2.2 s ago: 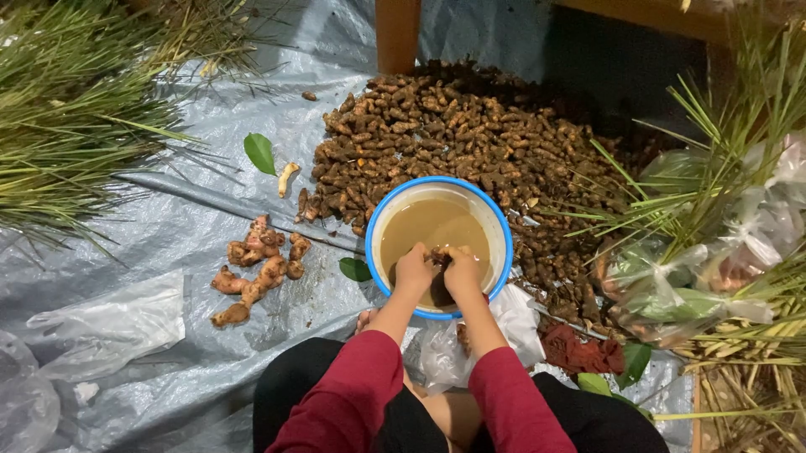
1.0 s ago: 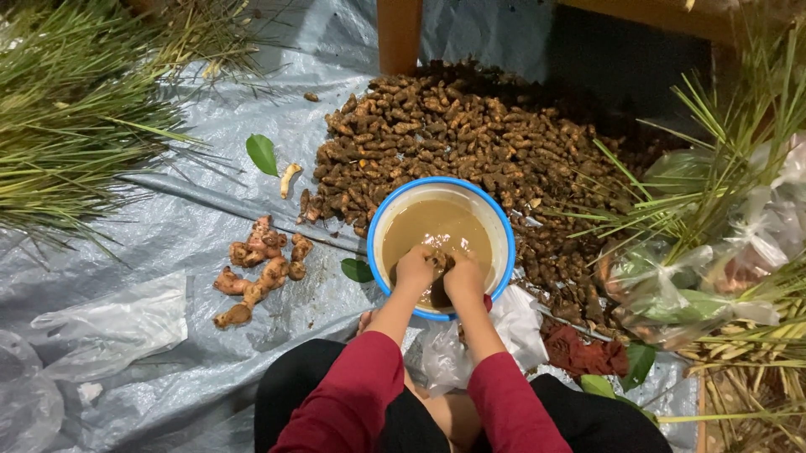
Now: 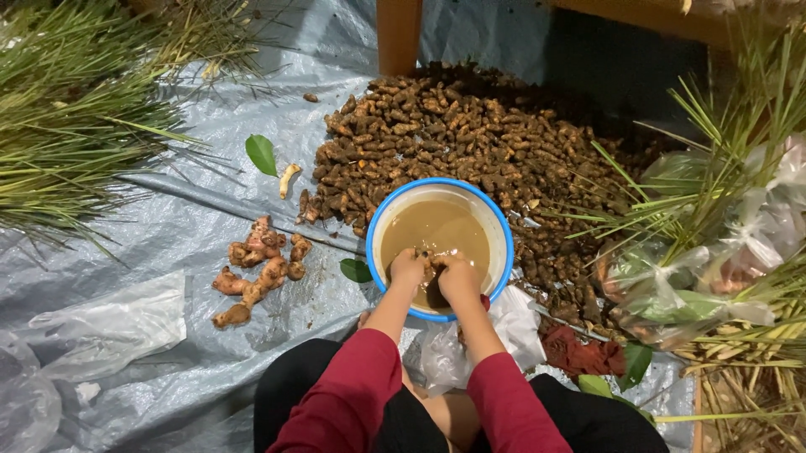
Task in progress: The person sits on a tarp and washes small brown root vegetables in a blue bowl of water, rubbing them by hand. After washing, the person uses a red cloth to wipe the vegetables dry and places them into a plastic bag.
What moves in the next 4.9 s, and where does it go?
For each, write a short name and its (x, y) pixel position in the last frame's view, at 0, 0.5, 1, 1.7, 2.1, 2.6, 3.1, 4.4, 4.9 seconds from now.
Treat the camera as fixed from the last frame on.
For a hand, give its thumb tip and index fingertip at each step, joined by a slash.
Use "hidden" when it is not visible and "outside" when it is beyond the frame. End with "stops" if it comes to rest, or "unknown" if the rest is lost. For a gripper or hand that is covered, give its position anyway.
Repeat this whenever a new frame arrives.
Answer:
right hand: (449, 270)/(433, 266) (448, 266)/(436, 262) (431, 269)/(435, 259) (436, 276)/(438, 262) (445, 267)/(442, 263) (447, 265)/(439, 256) (435, 268)/(440, 257) (450, 264)/(444, 255) (448, 261)/(443, 253)

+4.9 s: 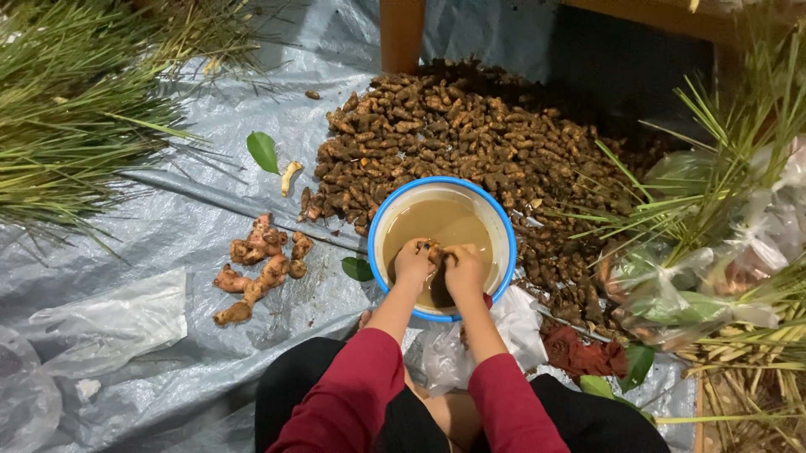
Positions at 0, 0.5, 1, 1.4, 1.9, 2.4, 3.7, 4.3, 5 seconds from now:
right hand: (449, 257)/(445, 250) (434, 263)/(442, 253) (435, 265)/(438, 251) (438, 262)/(439, 250) (448, 264)/(444, 260) (450, 261)/(441, 258) (442, 261)/(447, 256) (442, 261)/(448, 256) (451, 257)/(451, 247)

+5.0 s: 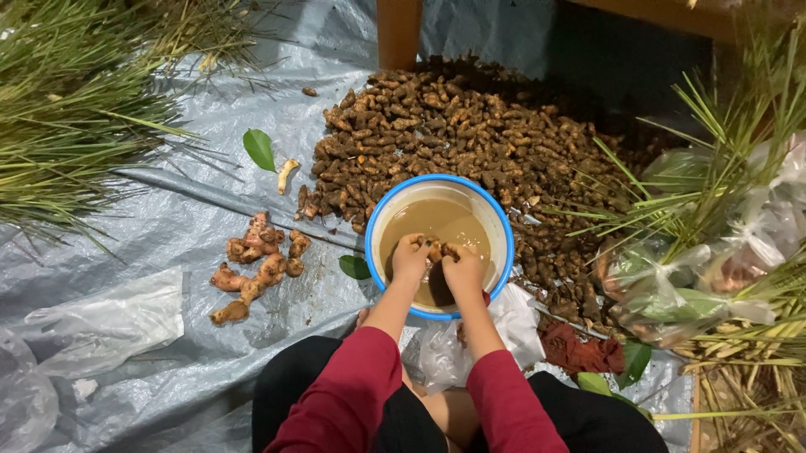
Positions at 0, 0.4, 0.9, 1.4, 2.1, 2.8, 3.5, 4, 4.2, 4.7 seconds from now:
right hand: (448, 257)/(448, 247) (437, 258)/(441, 248) (439, 259)/(444, 253) (437, 255)/(437, 252) (438, 257)/(440, 239) (440, 252)/(444, 241) (444, 263)/(444, 258) (428, 266)/(432, 249) (433, 264)/(440, 256) (437, 263)/(447, 256)

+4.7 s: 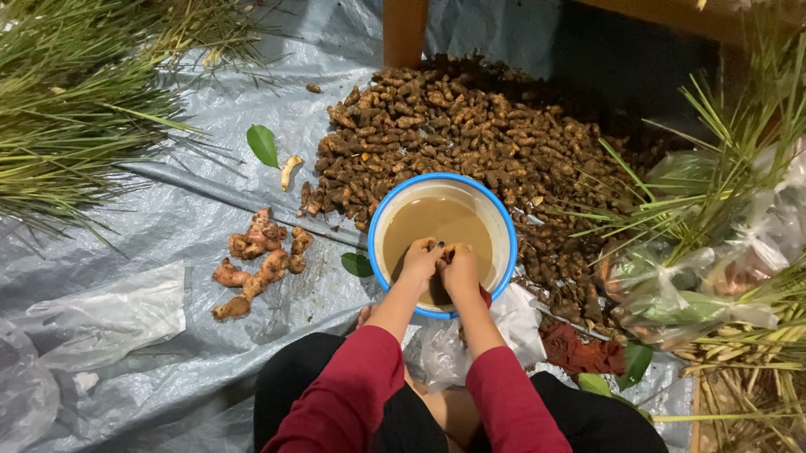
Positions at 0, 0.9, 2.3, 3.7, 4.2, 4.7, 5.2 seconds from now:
left hand: (442, 244)/(434, 243) (445, 250)/(434, 244) (438, 243)/(430, 244) (426, 239)/(426, 239) (435, 246)/(422, 249) (434, 249)/(427, 251) (429, 241)/(431, 244)
right hand: (438, 262)/(448, 254) (448, 264)/(451, 264) (441, 259)/(445, 255) (455, 251)/(459, 240) (446, 264)/(447, 261) (448, 266)/(449, 273) (444, 249)/(440, 241)

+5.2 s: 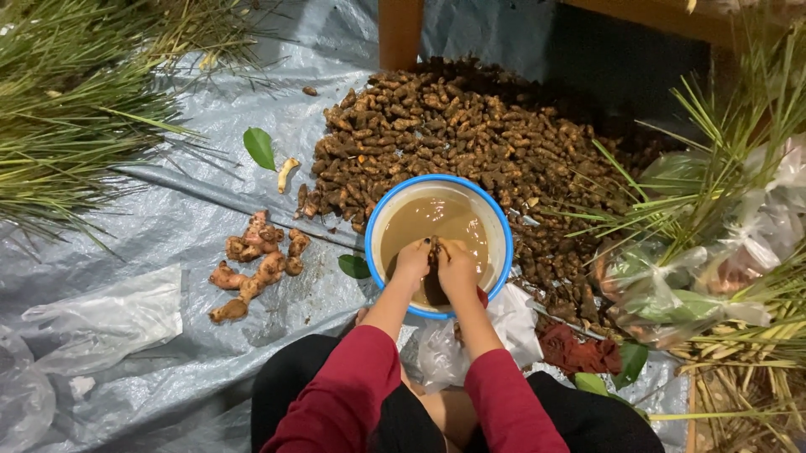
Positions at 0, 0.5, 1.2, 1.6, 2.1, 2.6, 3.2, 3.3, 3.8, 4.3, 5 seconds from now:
left hand: (427, 240)/(429, 243) (429, 240)/(435, 247) (435, 246)/(431, 242) (435, 247)/(429, 243) (429, 251)/(426, 243) (422, 240)/(428, 237) (439, 255)/(437, 238) (438, 255)/(440, 242) (434, 255)/(436, 243) (439, 254)/(442, 244) (431, 260)/(432, 252)
right hand: (442, 247)/(438, 240) (447, 247)/(444, 238) (436, 258)/(442, 250) (434, 260)/(440, 252) (430, 262)/(449, 258) (454, 244)/(454, 239) (446, 260)/(443, 242) (453, 260)/(449, 241) (446, 252)/(443, 246) (450, 249)/(450, 242) (450, 256)/(450, 252)

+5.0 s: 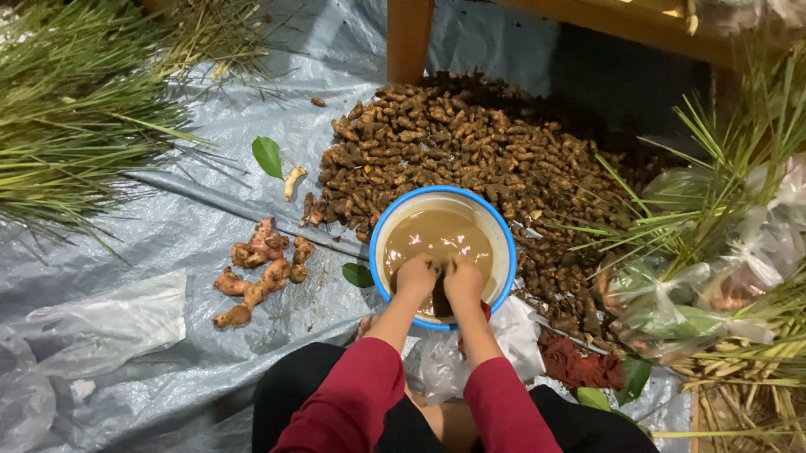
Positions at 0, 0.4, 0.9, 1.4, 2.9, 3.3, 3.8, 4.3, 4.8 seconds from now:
left hand: (431, 269)/(431, 261) (436, 261)/(440, 252) (434, 262)/(434, 258) (428, 253)/(427, 245) (428, 260)/(422, 245) (428, 256)/(427, 252) (430, 255)/(432, 252) (424, 252)/(417, 253) (419, 253)/(414, 249)
right hand: (449, 264)/(449, 261) (449, 258)/(450, 247) (462, 259)/(462, 253) (463, 254)/(462, 249) (447, 262)/(447, 253) (443, 263)/(440, 258) (445, 260)/(441, 253) (434, 267)/(428, 261) (437, 264)/(435, 256)

